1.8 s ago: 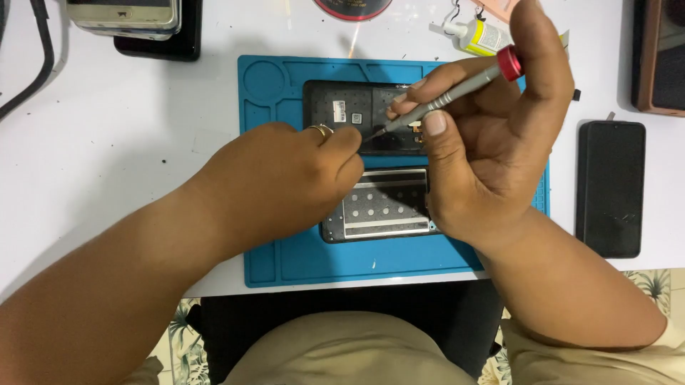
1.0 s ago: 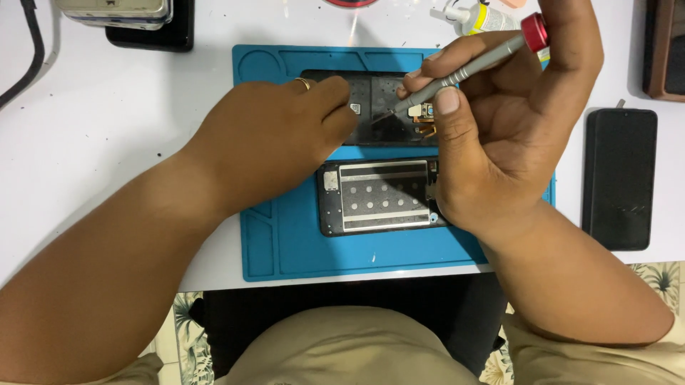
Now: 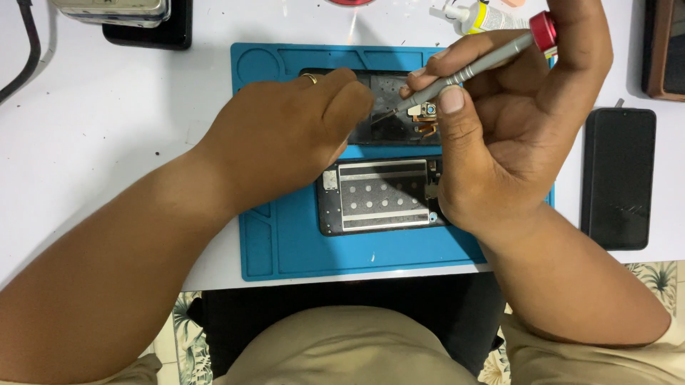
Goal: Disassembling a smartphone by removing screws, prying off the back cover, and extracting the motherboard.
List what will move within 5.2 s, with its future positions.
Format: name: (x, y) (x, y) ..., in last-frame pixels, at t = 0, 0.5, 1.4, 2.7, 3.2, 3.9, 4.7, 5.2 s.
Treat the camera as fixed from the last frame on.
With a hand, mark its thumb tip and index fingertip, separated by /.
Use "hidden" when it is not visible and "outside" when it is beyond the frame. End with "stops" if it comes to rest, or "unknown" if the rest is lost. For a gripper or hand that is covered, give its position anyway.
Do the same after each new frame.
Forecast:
gray precision screwdriver with red cap: (469, 72) (474, 67) (428, 111) hidden hidden (329, 170) (360, 143) (438, 86)
small white and black magnetic piece: hidden (320, 121) (336, 114) (329, 116) (330, 119) (329, 119) (328, 118) (324, 161)
left hand: (342, 120)/(347, 115) (300, 138)/(319, 101) (326, 121)/(334, 105) (317, 120)/(316, 112) (316, 128)/(321, 112) (314, 127)/(323, 111) (315, 126)/(323, 111) (310, 170)/(314, 169)
right hand: (434, 103)/outside (427, 107)/(527, 1) (407, 130)/(482, 36) (340, 173)/(316, 151) (325, 207)/(324, 178) (337, 176)/(342, 152) (365, 160)/(374, 95) (427, 97)/outside

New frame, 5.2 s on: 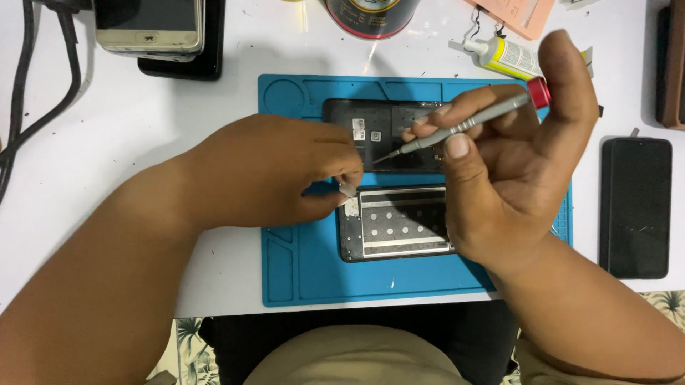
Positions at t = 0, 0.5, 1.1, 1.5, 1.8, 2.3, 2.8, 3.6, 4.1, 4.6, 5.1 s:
gray precision screwdriver with red cap: (467, 124) (466, 126) (464, 133) (402, 172) (395, 179) (385, 203) (390, 206) (367, 216) (371, 243) stops
small white and black magnetic piece: (348, 189) (347, 191) (348, 190) (333, 165) (334, 157) (333, 158) (334, 160) (336, 161) (337, 162) stops
left hand: (333, 197)/(338, 197) (334, 200)/(340, 198) (338, 197)/(340, 197) (321, 175)/(334, 164) (318, 165)/(324, 159) (313, 162)/(323, 160) (314, 165)/(326, 160) (314, 166)/(324, 161) (317, 165)/(327, 162) (323, 166)/(330, 166) (325, 170)/(329, 167)
right hand: (455, 133)/(559, 48) (452, 137)/(557, 49) (451, 143)/(552, 57) (396, 184)/(428, 125) (390, 193)/(414, 135) (382, 213)/(394, 167) (383, 215)/(395, 176) (367, 234)/(379, 224) (380, 263)/(353, 263) (398, 223)/(361, 233) (392, 250)/(364, 245)

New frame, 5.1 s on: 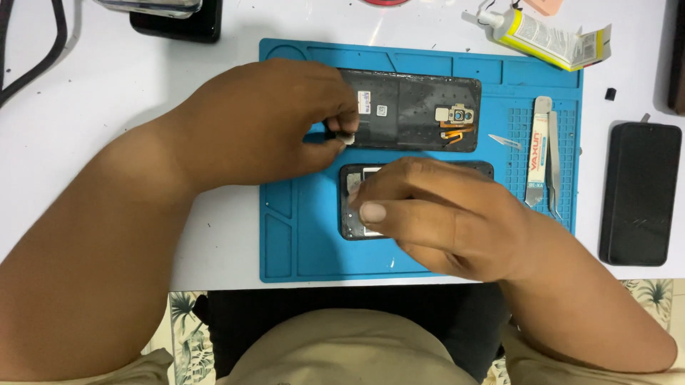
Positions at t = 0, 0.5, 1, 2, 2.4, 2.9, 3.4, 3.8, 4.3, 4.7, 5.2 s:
gray precision screwdriver with red cap: (381, 213) (382, 213) (398, 196) (432, 167) (509, 120) (431, 175) (392, 205) (393, 217) (385, 228) (378, 230) (366, 232)
small white and black magnetic piece: (346, 138) (345, 141) (347, 139) (351, 163) (367, 195) (355, 137) (351, 119) stops
left hand: (329, 143)/(334, 140) (328, 145)/(336, 143) (330, 144)/(332, 144) (339, 165)/(353, 160) (353, 199)/(361, 202) (341, 147)/(353, 136) (337, 124)/(339, 119) (341, 124)/(343, 115) stops
right hand: (400, 224)/(373, 216) (366, 241)/(384, 203) (390, 224)/(365, 216) (419, 187)/(467, 96) (446, 169)/(560, 52) (410, 201)/(456, 109) (390, 215)/(386, 182) (368, 236)/(375, 233) (366, 257)/(387, 226) (405, 217)/(379, 225) (380, 265)/(369, 247)

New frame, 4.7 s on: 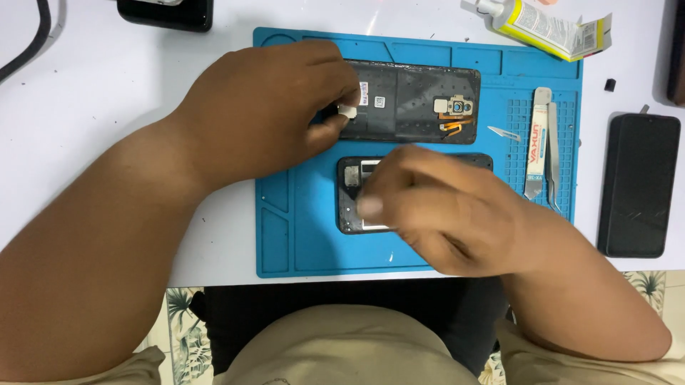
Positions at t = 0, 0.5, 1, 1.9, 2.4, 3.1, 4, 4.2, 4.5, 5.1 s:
gray precision screwdriver with red cap: (375, 221) (364, 223) (411, 197) (524, 134) (407, 205) hidden (379, 217) (377, 218) (374, 219) (367, 221)
small white and black magnetic piece: (347, 111) (349, 110) (351, 112) (357, 203) (355, 158) (353, 133) stops
left hand: (332, 118)/(339, 108) (335, 114)/(341, 107) (338, 116)/(344, 112) (344, 211)/(359, 205) (339, 164)/(350, 157) (337, 134)/(342, 134) (337, 138)/(342, 138) stops
right hand: (403, 207)/(376, 216) (378, 257)/(366, 237) (403, 201)/(369, 221) (469, 192)/(572, 72) (402, 214)/(388, 199) (368, 225)/(367, 212) (368, 228)/(358, 233) (393, 240)/(361, 225) (391, 225)/(357, 226) (372, 237)/(354, 243)

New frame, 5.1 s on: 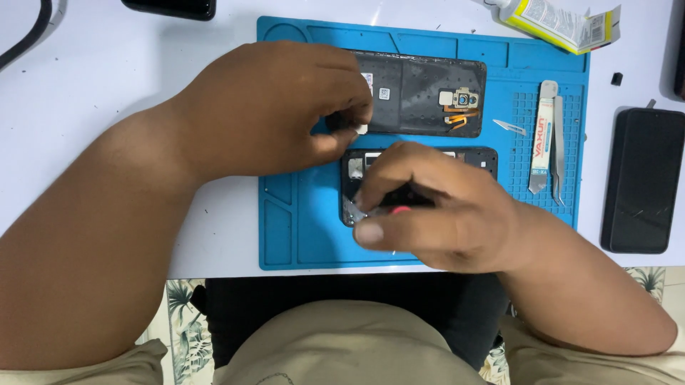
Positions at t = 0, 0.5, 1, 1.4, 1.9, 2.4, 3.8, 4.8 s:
gray precision screwdriver with red cap: (375, 212) (502, 128) (503, 117) (505, 117) (508, 116) (427, 184) (390, 202) (478, 159)
small white and black magnetic piece: (360, 128) (356, 177) (353, 199) (355, 205) (355, 206) (351, 179) (356, 172) (355, 196)
left hand: (340, 129)/(343, 131) (346, 183)/(354, 182) (339, 201)/(343, 204) (340, 204)/(342, 214) (332, 199)/(328, 216) (335, 174)/(340, 180) (339, 175)/(336, 175) (339, 194)/(338, 206)
right hand: (379, 228)/(362, 233) (440, 175)/(542, 45) (451, 158)/(555, 19) (449, 158)/(550, 23) (451, 158)/(552, 25) (407, 195)/(404, 179) (399, 209)/(368, 218) (458, 187)/(549, 78)

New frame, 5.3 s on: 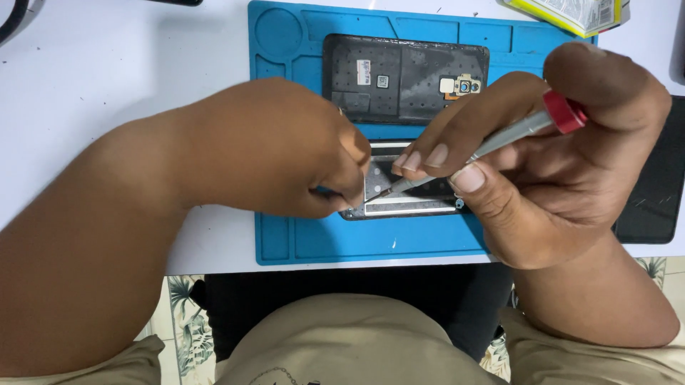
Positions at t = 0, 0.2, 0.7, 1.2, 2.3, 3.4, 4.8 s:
gray precision screwdriver with red cap: (484, 149) (484, 148) (367, 210) (365, 213) (376, 229) (377, 211) (446, 192)
small white and black magnetic piece: (351, 204) (358, 193) (354, 121) (354, 126) (357, 132) (357, 134) (353, 192)
left hand: (326, 193)/(333, 217) (349, 191)/(342, 201) (339, 123)/(341, 126) (341, 125)/(343, 128) (332, 132)/(344, 138) (340, 134)/(345, 134) (336, 191)/(337, 196)
right hand: (463, 174)/(567, 59) (466, 176)/(561, 59) (387, 219)/(378, 191) (392, 219)/(377, 194) (362, 274)/(375, 217) (396, 227)/(356, 226) (427, 210)/(492, 138)

